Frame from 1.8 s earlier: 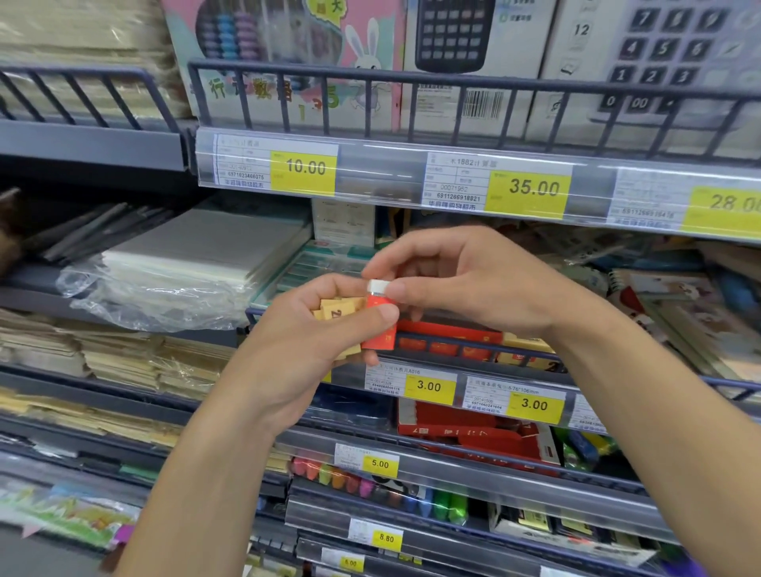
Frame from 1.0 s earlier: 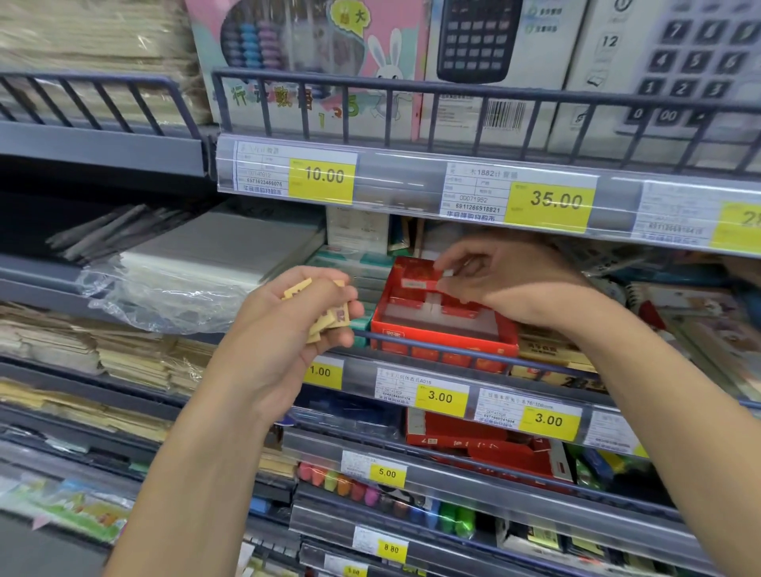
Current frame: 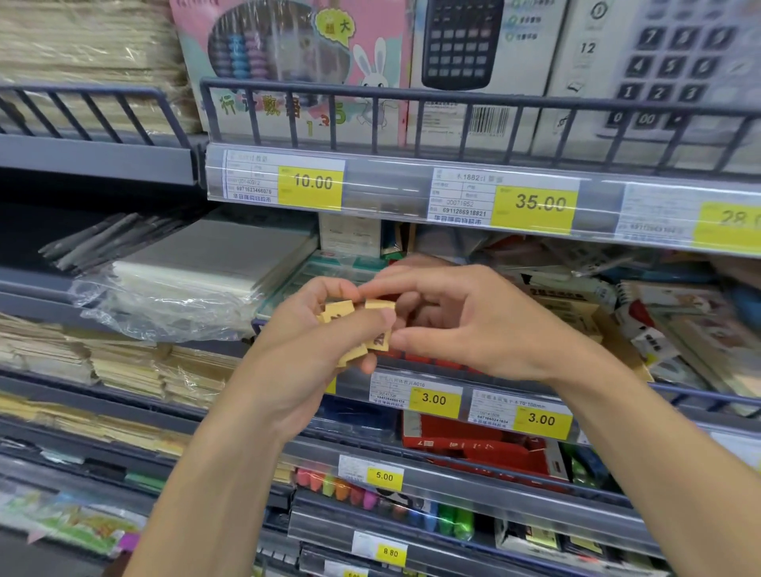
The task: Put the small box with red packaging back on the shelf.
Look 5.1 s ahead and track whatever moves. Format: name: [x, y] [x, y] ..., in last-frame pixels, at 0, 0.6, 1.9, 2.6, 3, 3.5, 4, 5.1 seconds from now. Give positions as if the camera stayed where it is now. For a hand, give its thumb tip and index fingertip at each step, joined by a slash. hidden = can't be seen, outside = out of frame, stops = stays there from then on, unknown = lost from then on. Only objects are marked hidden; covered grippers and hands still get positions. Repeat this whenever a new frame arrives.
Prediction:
yellow 2B eraser: [379, 324] [452, 321] [593, 361] [632, 355] stops
yellow 2B eraser: hidden hidden [481, 321] [540, 324] [547, 319] [616, 328] [592, 317] hidden
yellow 2B eraser: hidden hidden hidden hidden hidden hidden [475, 328] [535, 326]
bunch of yellow 2B erasers: [341, 327] [378, 336] [468, 323] [514, 333] [477, 339] [464, 310] [459, 302] [501, 308]
left hand: [390, 316]/[366, 297] [434, 325]/[424, 320] [515, 284]/[496, 301] [566, 262]/[544, 311] [527, 316]/[536, 318] [509, 291]/[511, 291] [493, 309]/[500, 289] [552, 263]/[546, 323]
right hand: [393, 339]/[364, 295] [446, 343]/[450, 310] [597, 361]/[575, 363] [534, 344]/[535, 304] [555, 341]/[554, 302] [633, 333]/[622, 326] [584, 307]/[580, 301] [528, 360]/[524, 292]

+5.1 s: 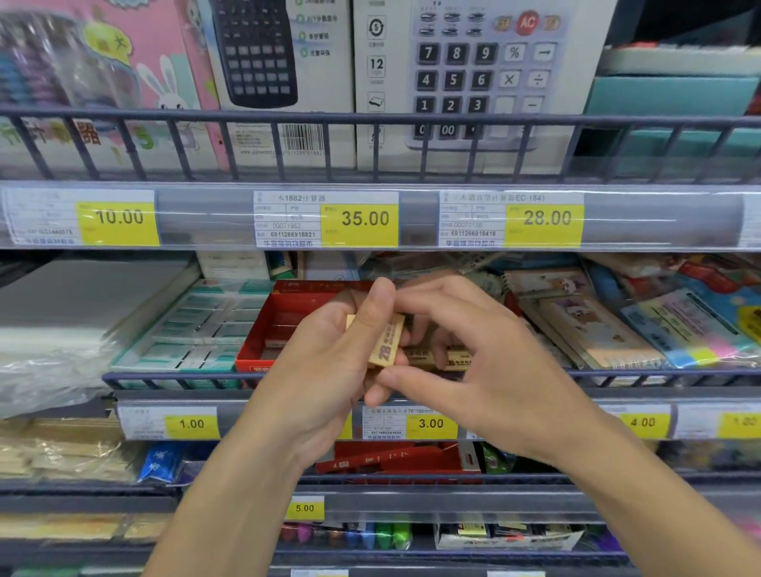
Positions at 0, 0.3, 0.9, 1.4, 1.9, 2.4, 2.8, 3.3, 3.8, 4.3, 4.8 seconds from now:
yellow 2B eraser: [386, 340] [393, 317] [410, 331] [490, 336] [483, 342] [483, 341] [482, 340] [482, 339] hidden hidden hidden
yellow 2B eraser: hidden hidden hidden hidden [365, 316] [402, 322] [418, 324] [487, 289] [493, 340] [488, 348] hidden
bunch of yellow 2B erasers: [354, 326] [355, 362] [346, 331] [343, 332] [345, 332] [360, 343] [362, 360] [345, 329] [357, 318] [395, 317] [424, 324]
left hand: [386, 277]/[409, 332] [369, 293]/[397, 326] [394, 303]/[401, 329] [356, 333]/[359, 322] [372, 312]/[378, 315] [400, 309]/[413, 333] [398, 310]/[412, 335] [354, 326]/[360, 317] [368, 315]/[374, 309] [392, 339]/[389, 308] [389, 316]/[398, 301]
right hand: [384, 376]/[376, 306] [388, 348]/[389, 284] [428, 354]/[418, 325] [483, 347]/[495, 340] [474, 348]/[469, 334] [468, 330]/[459, 306] [438, 347]/[431, 314] [493, 308]/[494, 293] [475, 339]/[480, 327] [481, 336]/[473, 315] [442, 342]/[427, 302]

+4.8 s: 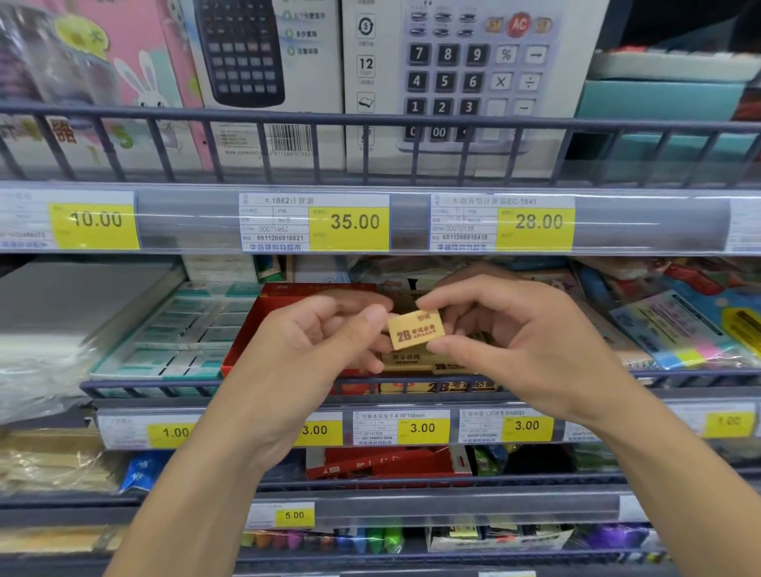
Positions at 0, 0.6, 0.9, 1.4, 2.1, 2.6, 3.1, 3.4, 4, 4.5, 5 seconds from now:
bunch of yellow 2B erasers: [415, 328] [459, 306] [484, 349] [483, 364] hidden hidden hidden hidden hidden hidden hidden
left hand: [380, 320]/[388, 305] [390, 306]/[404, 307] [423, 382]/[420, 363] [415, 380]/[415, 368] [386, 367]/[400, 339] outside outside outside outside outside outside
right hand: [433, 346]/[418, 306] [479, 318]/[470, 299] [489, 344]/[495, 349] [466, 359]/[467, 360] [480, 360]/[460, 336] outside outside outside outside outside outside

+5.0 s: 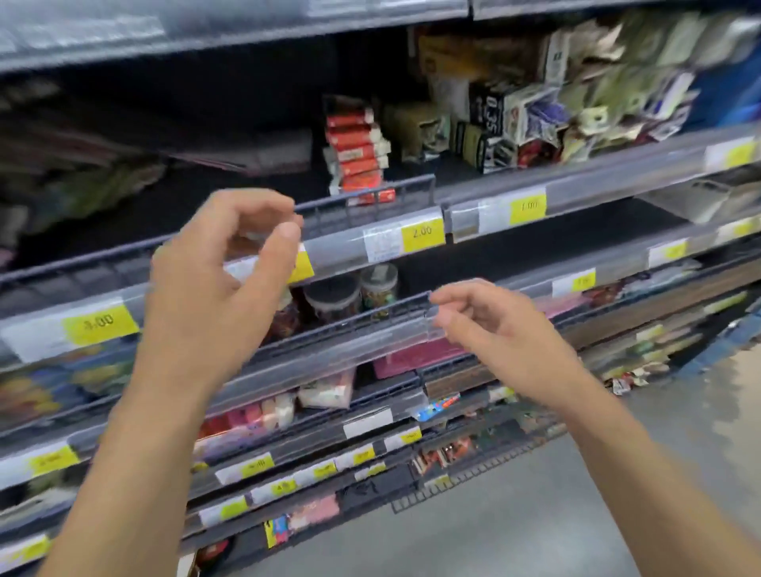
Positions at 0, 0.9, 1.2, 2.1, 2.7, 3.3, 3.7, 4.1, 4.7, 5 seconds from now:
bunch of red and white erasers: [350, 125] [339, 128] [340, 126] [221, 141] [213, 142] [201, 140] [189, 139] [199, 139] [193, 138] [193, 123]
small red and white eraser: hidden hidden hidden [334, 118] [347, 130] [281, 107] [234, 138] [225, 133] stops
small red and white eraser: hidden hidden hidden hidden hidden hidden hidden [345, 129] [291, 114] [235, 118]
left hand: [283, 225]/[290, 209] [295, 201]/[279, 214] [293, 196]/[280, 208] [265, 134]/[250, 111] [251, 130]/[236, 112] [247, 107]/[230, 111] [257, 117]/[241, 114] [251, 118]/[240, 118] [257, 127]/[222, 110] [266, 108]/[234, 106]
right hand: [442, 318]/[431, 306] [373, 173]/[329, 125] [373, 168]/[339, 119] [340, 117]/[337, 83] [361, 147]/[345, 119] [282, 130]/[287, 102] [234, 164]/[229, 138] [362, 128]/[353, 111] [304, 120]/[310, 109] [257, 155]/[250, 144]

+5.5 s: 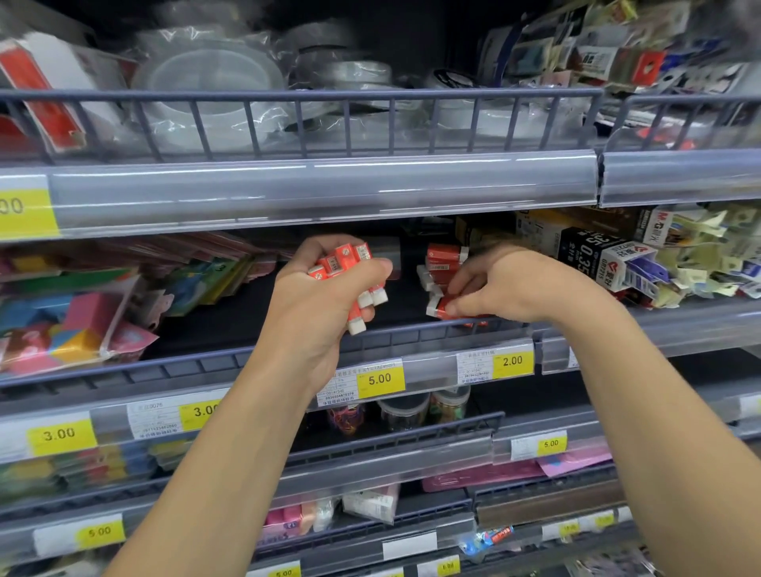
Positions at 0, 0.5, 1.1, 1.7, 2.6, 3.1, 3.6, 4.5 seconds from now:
bunch of red and white erasers: [352, 278] [315, 288] outside outside hidden hidden outside outside
small red and white eraser: [354, 270] [317, 280] outside hidden hidden hidden hidden outside
small red and white eraser: [370, 270] [334, 279] outside hidden hidden hidden hidden outside
small red and white eraser: [447, 307] [425, 279] outside outside outside outside outside outside
left hand: [391, 264]/[367, 247] [352, 269]/[329, 251] outside/[141, 575] outside unknown
right hand: [443, 308]/[448, 299] [421, 293]/[424, 278] outside/[253, 576] outside outside outside outside outside

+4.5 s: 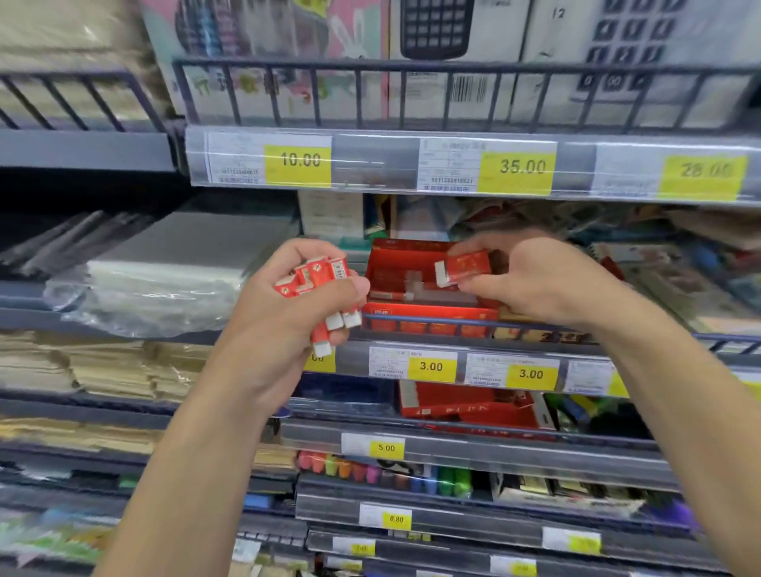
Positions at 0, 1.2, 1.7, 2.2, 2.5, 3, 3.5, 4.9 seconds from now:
bunch of red and white erasers: [323, 295] [318, 291] [292, 298] [285, 297] [289, 297] [308, 285] [302, 296] [309, 291]
small red and white eraser: [326, 289] [322, 287] [302, 287] [295, 286] [299, 287] [324, 277] [348, 270] [436, 300]
small red and white eraser: [345, 289] [343, 281] [380, 257] [395, 295] [396, 299] hidden hidden [376, 289]
small red and white eraser: hidden hidden hidden hidden hidden hidden [317, 285] [341, 276]
left hand: [369, 289]/[346, 259] [363, 269]/[350, 256] [339, 271]/[324, 260] [331, 277]/[316, 262] [337, 277]/[322, 260] [352, 247]/[346, 251] [353, 280]/[337, 262] [349, 267]/[353, 260]
right hand: [454, 279]/[449, 255] [349, 319]/[340, 268] [391, 279]/[379, 244] [407, 303]/[386, 290] [399, 307]/[385, 296] [332, 323]/[319, 267] [358, 293]/[337, 226] [426, 314]/[423, 300]

